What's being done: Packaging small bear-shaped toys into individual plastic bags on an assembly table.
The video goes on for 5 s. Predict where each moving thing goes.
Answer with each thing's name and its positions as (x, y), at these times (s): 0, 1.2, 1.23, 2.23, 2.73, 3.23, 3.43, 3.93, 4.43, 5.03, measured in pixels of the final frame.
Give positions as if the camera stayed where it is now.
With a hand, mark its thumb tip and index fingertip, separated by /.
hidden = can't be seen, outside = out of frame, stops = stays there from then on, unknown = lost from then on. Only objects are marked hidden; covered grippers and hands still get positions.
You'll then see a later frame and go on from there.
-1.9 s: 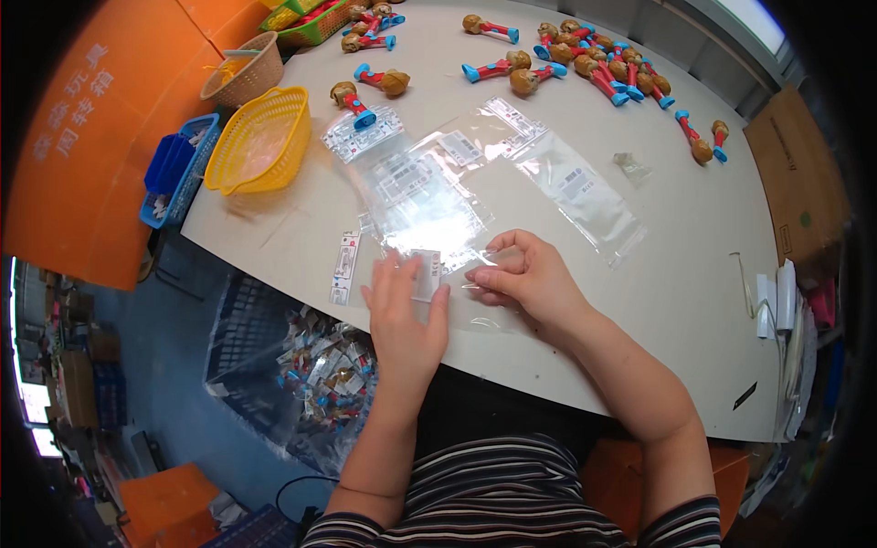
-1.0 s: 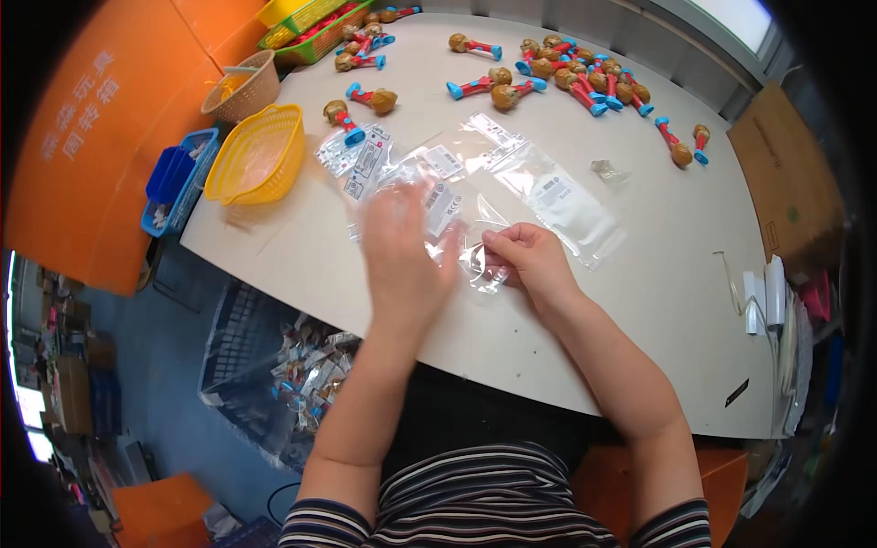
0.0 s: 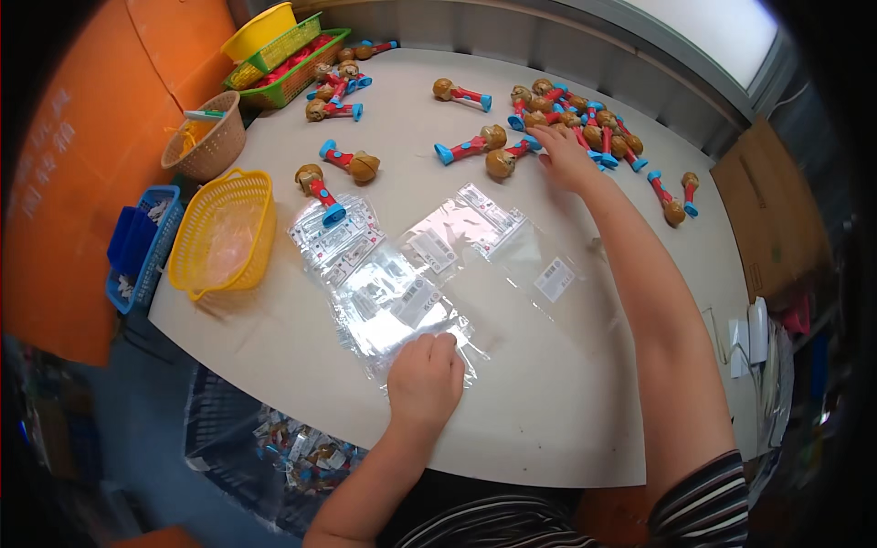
clear plastic bag with barcode label: (408, 297) (412, 308) (413, 305) (438, 327) (415, 354) (440, 352) (439, 385) (446, 371) (435, 381) (435, 378)
brown-headed red and blue bear toy: (511, 156) (495, 367) (497, 369) (516, 364) (480, 391) (473, 395) (444, 415) (454, 397) (446, 412) (447, 405)
left hand: (450, 352)/(450, 347) (442, 340)/(437, 336) (444, 340)/(438, 336) (504, 351)/(507, 348) (457, 385)/(456, 380) (494, 412)/(496, 410) (507, 410)/(506, 407) (503, 427)/(501, 422) (515, 429)/(507, 421) (510, 423)/(505, 420)
right hand: (540, 152)/(530, 129) (511, 375)/(505, 358) (509, 381)/(506, 356) (514, 370)/(510, 348) (511, 408)/(489, 373) (509, 399)/(529, 381) (514, 392)/(524, 374) (512, 395)/(511, 376) (507, 402)/(502, 414) (505, 398)/(497, 412)

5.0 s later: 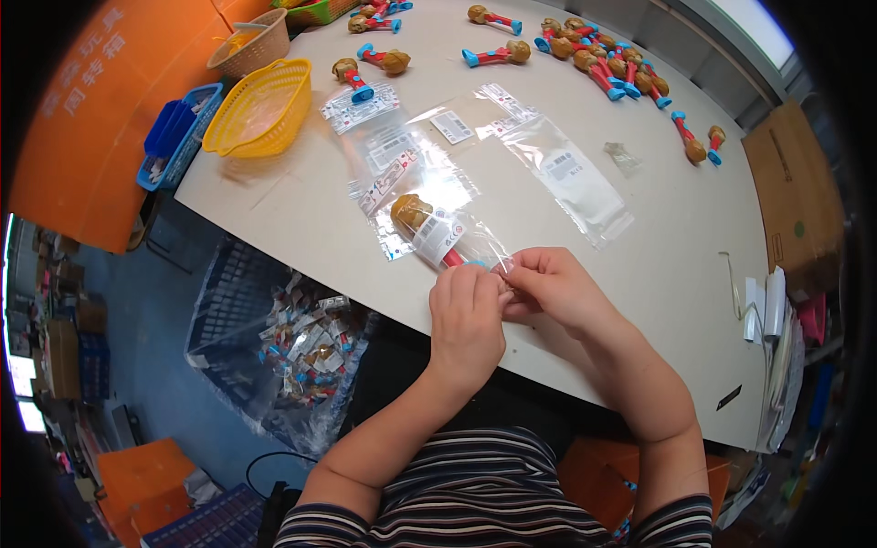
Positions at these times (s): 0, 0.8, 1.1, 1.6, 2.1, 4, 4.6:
clear plastic bag with barcode label: (434, 232) (441, 216) (444, 213) (447, 206) (449, 209) (460, 214) (462, 214)
brown-headed red and blue bear toy: (437, 240) (441, 228) (444, 225) (447, 214) (446, 216) (460, 228) (464, 224)
left hand: (505, 295)/(499, 287) (431, 309)/(430, 312) (418, 308)/(420, 312) (299, 237)/(313, 245) (263, 106)/(259, 109) (460, 236)/(434, 226) (463, 237)/(435, 226)
right hand: (503, 267)/(493, 284) (511, 254)/(502, 268) (514, 252)/(503, 266) (516, 250)/(508, 267) (514, 259)/(506, 274) (497, 291)/(500, 281) (494, 275)/(506, 243)

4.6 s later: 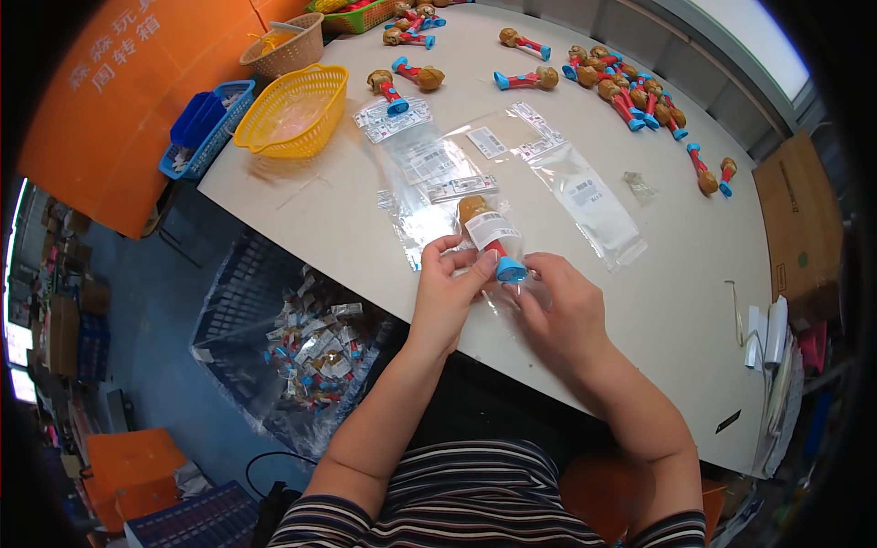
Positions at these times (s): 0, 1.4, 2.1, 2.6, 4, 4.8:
clear plastic bag with barcode label: (489, 232) (480, 235) (458, 256) (464, 254) (462, 277) (451, 274)
brown-headed red and blue bear toy: (491, 241) (486, 242) (458, 266) (464, 264) (463, 283) (454, 281)
left hand: (489, 253)/(461, 241) (498, 256)/(504, 255) (456, 303)/(445, 281) (446, 323)/(429, 293) (456, 359)/(457, 351) (441, 334)/(437, 335)
right hand: (515, 292)/(529, 262) (523, 289)/(537, 269) (496, 327)/(505, 315) (527, 318)/(539, 311) (510, 348)/(508, 342) (508, 320)/(519, 332)

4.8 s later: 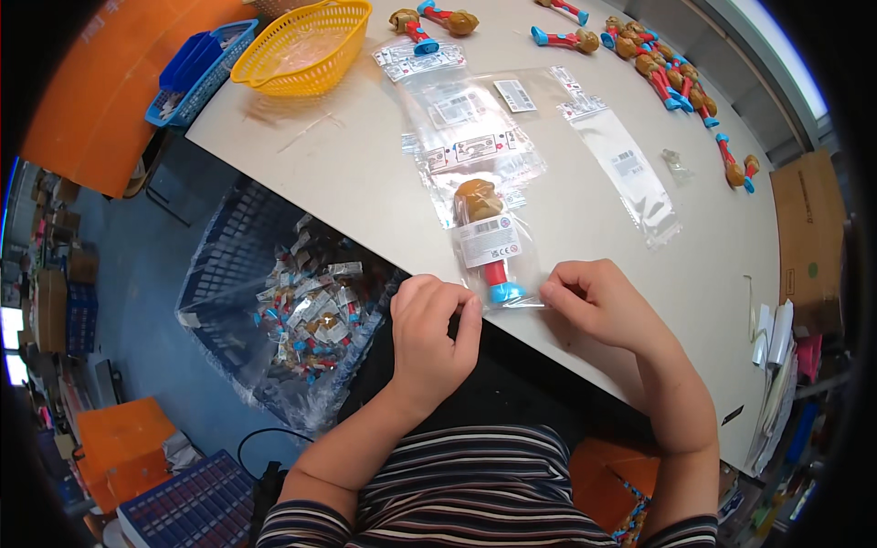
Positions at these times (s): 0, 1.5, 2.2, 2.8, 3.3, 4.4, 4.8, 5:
clear plastic bag with barcode label: (486, 234) (507, 254) (496, 247) (498, 246) (503, 240) (506, 249) (500, 245) (504, 242)
brown-headed red and blue bear toy: (489, 242) (503, 262) (498, 251) (497, 249) (504, 244) stops
left hand: (472, 303)/(468, 304) (500, 228)/(460, 206) (442, 203)/(485, 186) (415, 201)/(479, 188) (430, 190)/(468, 179) (407, 209)/(457, 182) (395, 197)/(448, 190) (407, 190)/(454, 188)
right hand: (548, 292)/(556, 305) (558, 293)/(575, 275) (549, 303)/(558, 255) (531, 321)/(553, 271) (537, 310)/(558, 278) (555, 303)/(560, 241) (542, 308)/(549, 248) (536, 307)/(547, 252)

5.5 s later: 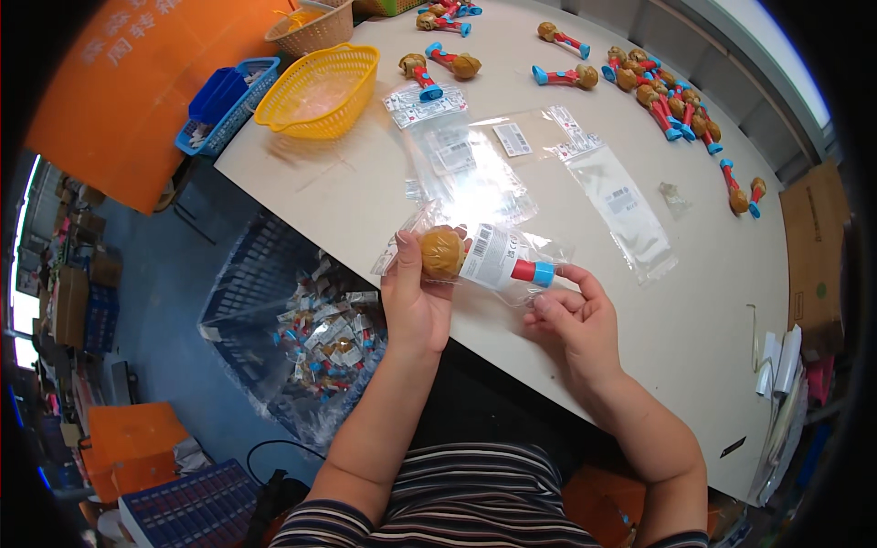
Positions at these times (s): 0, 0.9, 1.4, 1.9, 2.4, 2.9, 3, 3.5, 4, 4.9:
clear plastic bag with barcode label: (484, 256) (490, 267) (482, 267) (344, 260) (316, 329) hidden hidden hidden hidden hidden
brown-headed red and blue bear toy: (484, 262) (490, 272) (485, 269) (355, 261) (319, 330) hidden hidden hidden hidden hidden
clear plastic bag with barcode label: (517, 138) (517, 138) (517, 138) (517, 138) (517, 138) (517, 138) (517, 136) (521, 163) (530, 189) (615, 198)
left hand: (396, 235)/(430, 223) (384, 241)/(447, 221) (425, 238)/(461, 222) (300, 253)/(320, 230) (271, 326)/(280, 326) (440, 181)/(431, 157) (480, 168)/(473, 143) (481, 166)/(487, 154) (458, 164)/(436, 129) (591, 255)/(599, 189)
right hand: (541, 302)/(549, 269) (540, 305)/(537, 283) (532, 310)/(536, 280) (527, 309)/(520, 282) (519, 303)/(509, 295) (515, 308)/(510, 303) (514, 316)/(509, 309) (583, 283)/(551, 280) (595, 174)/(587, 186) (628, 190)/(633, 208)

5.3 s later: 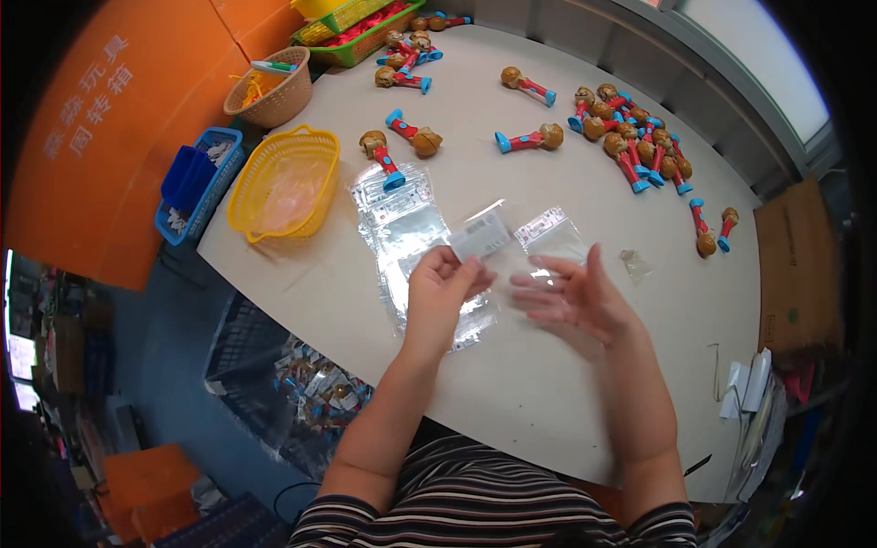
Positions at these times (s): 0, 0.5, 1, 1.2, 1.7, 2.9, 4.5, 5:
clear plastic bag with barcode label: (480, 238) (455, 241) (431, 244) (425, 247) (417, 246) (423, 259) (463, 258) (477, 265)
brown-headed red and blue bear toy: (532, 140) (532, 140) (532, 140) (532, 140) (501, 220) (499, 304) (507, 316) (493, 290)
left hand: (482, 263)/(479, 263) (427, 262)/(393, 234) (451, 291)/(454, 277) (465, 299)/(467, 290) (468, 288)/(464, 284) (490, 279)/(484, 279) (501, 306)/(507, 298) (502, 322)/(507, 312)
right hand: (581, 244)/(531, 257) (492, 278)/(493, 295) (493, 218)/(499, 250) (510, 127)/(520, 167) (518, 232)/(513, 247) (521, 321)/(519, 299) (513, 332)/(518, 312) (519, 338)/(528, 318)

